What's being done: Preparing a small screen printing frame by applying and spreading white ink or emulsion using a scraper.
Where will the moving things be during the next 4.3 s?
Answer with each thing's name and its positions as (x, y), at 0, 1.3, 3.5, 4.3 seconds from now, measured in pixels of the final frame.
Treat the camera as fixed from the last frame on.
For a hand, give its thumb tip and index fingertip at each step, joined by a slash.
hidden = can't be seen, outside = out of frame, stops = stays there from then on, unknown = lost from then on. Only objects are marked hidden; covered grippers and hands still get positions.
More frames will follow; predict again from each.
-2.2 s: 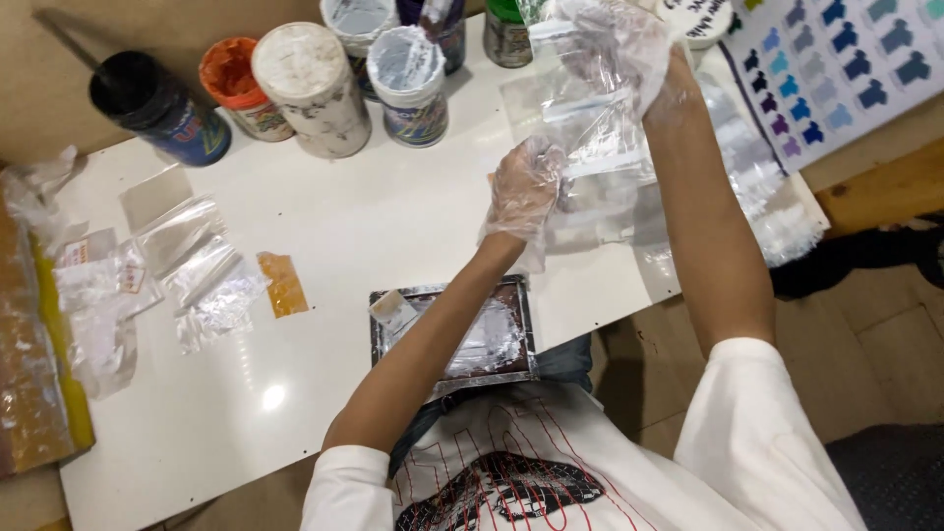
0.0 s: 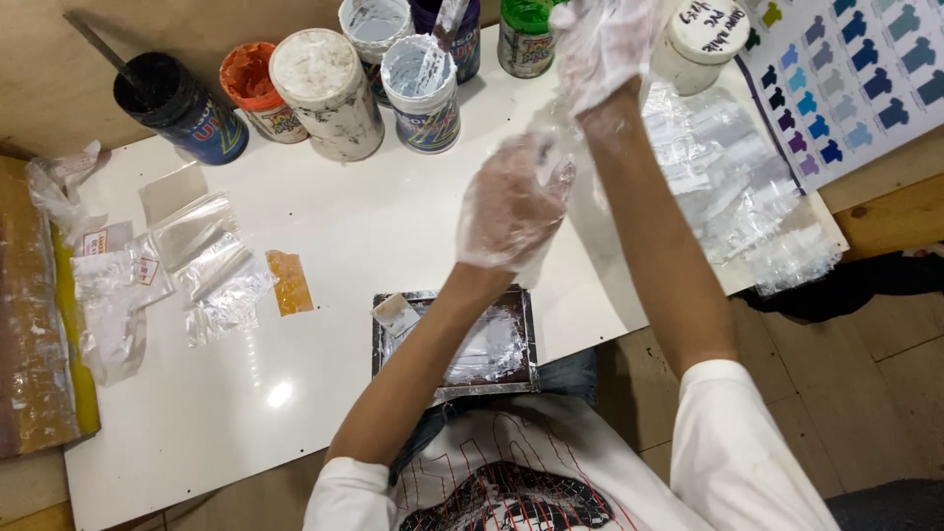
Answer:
open jar of white ink: (422, 94) (422, 94) (372, 189) (367, 182)
long ink-covered metal spatula: (450, 18) (450, 18) (437, 165) (490, 112)
left hand: (572, 185)/(562, 140) (393, 191)/(385, 206) (404, 202)/(324, 152) (396, 198)/(317, 152)

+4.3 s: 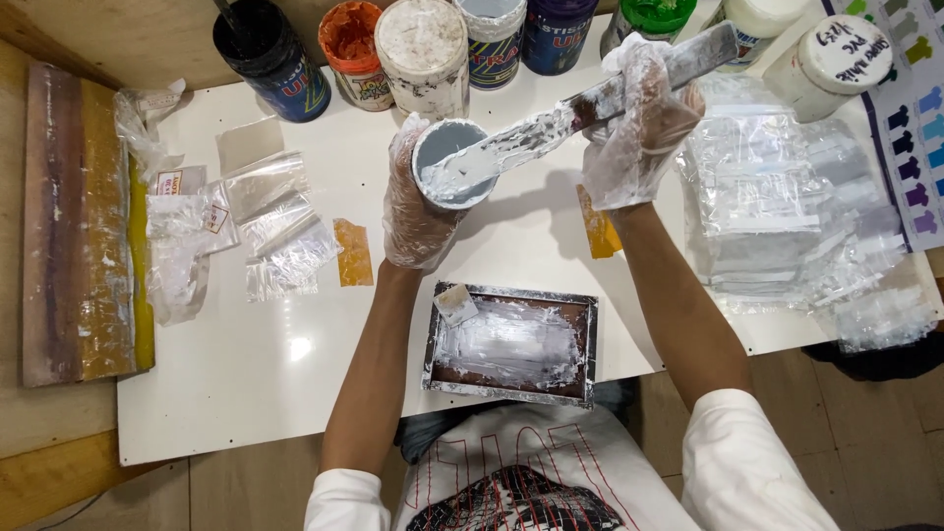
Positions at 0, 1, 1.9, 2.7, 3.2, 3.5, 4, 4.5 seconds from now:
long ink-covered metal spatula: (583, 111) (567, 118) (608, 187) (563, 244) (578, 230) (581, 228) (547, 241) (536, 285)
small screen printing frame: (510, 345) (510, 345) (510, 345) (510, 345) (514, 345) (496, 317) (488, 299) (485, 296)
left hand: (481, 188)/(416, 130) (480, 177)/(417, 123) (485, 174)/(419, 123) (482, 220)/(432, 135) (455, 341)/(428, 298) (450, 259)/(437, 267) (444, 232)/(445, 216) (440, 232)/(444, 221)
right hand: (605, 111)/(659, 80) (660, 103)/(632, 71) (667, 127)/(658, 130) (604, 189)/(601, 195) (638, 172)/(636, 171) (639, 183)/(634, 194) (561, 224)/(560, 236) (572, 285)/(573, 293)

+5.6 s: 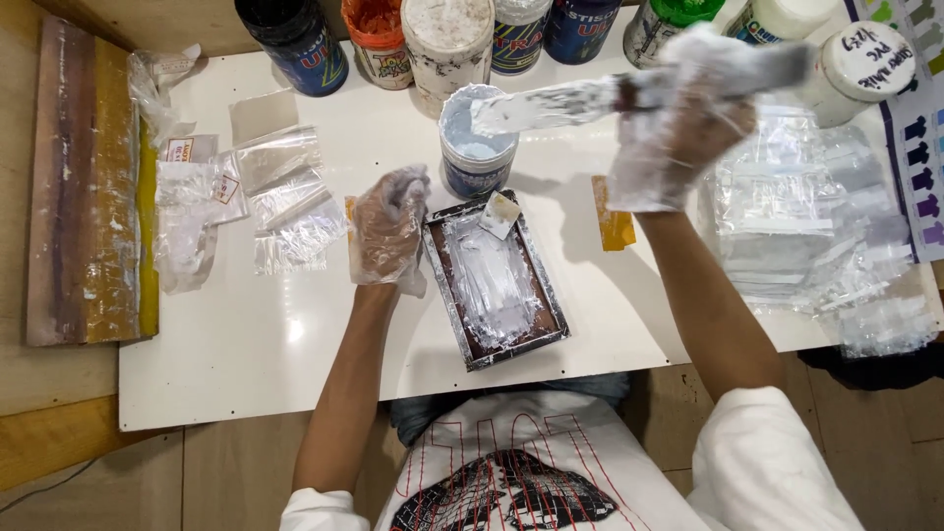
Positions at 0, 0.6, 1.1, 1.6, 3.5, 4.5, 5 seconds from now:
open jar of white ink: (478, 142) (477, 132) (468, 111) (499, 101) (559, 60) stops
long ink-covered metal spatula: (627, 94) (508, 76) (521, 40) (549, 36) (618, 11) stops
small screen printing frame: (494, 280) (494, 280) (494, 280) (494, 280) (501, 299) (513, 322) (513, 322)
left hand: (412, 185)/(418, 168) (516, 160)/(462, 89) (498, 131)/(410, 56) (534, 136)/(437, 51) (410, 217)/(425, 226) (328, 164)/(335, 195) (269, 128)/(280, 152)
right hand: (697, 60)/(703, 54) (540, 48)/(522, 48) (673, 51)/(585, 12) (528, 59)/(549, 26) (635, 85)/(634, 67) (527, 66)/(526, 72) (467, 91)/(441, 57)

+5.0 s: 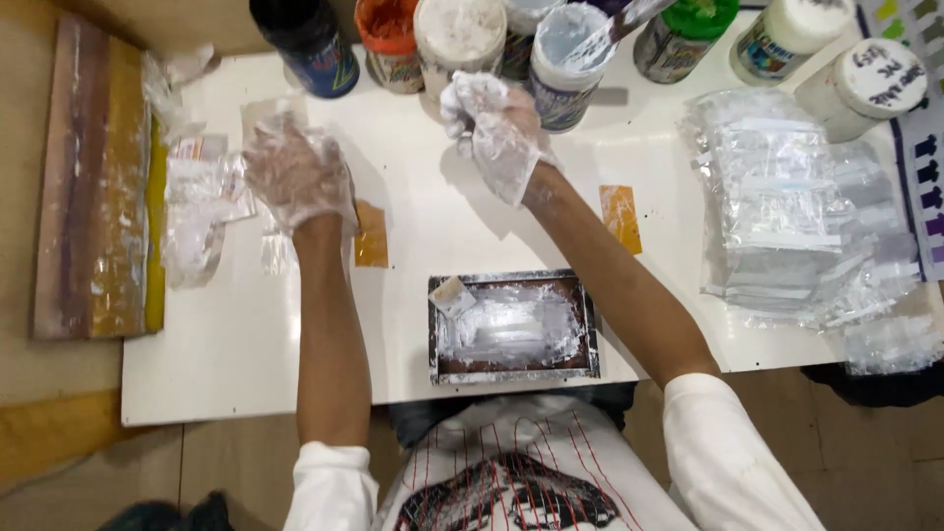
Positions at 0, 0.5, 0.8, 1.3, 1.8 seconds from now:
plain clear plastic strip: (288, 184) (310, 186) (315, 188) (314, 194) (298, 196)
left hand: (277, 135)/(287, 159) (297, 169)/(273, 152) (297, 150)/(287, 156) (303, 152)/(292, 151) (205, 159)/(215, 157)
right hand: (472, 103)/(447, 69) (442, 109)/(440, 115) (394, 144)/(397, 148) (325, 159)/(333, 161) (349, 160)/(356, 162)

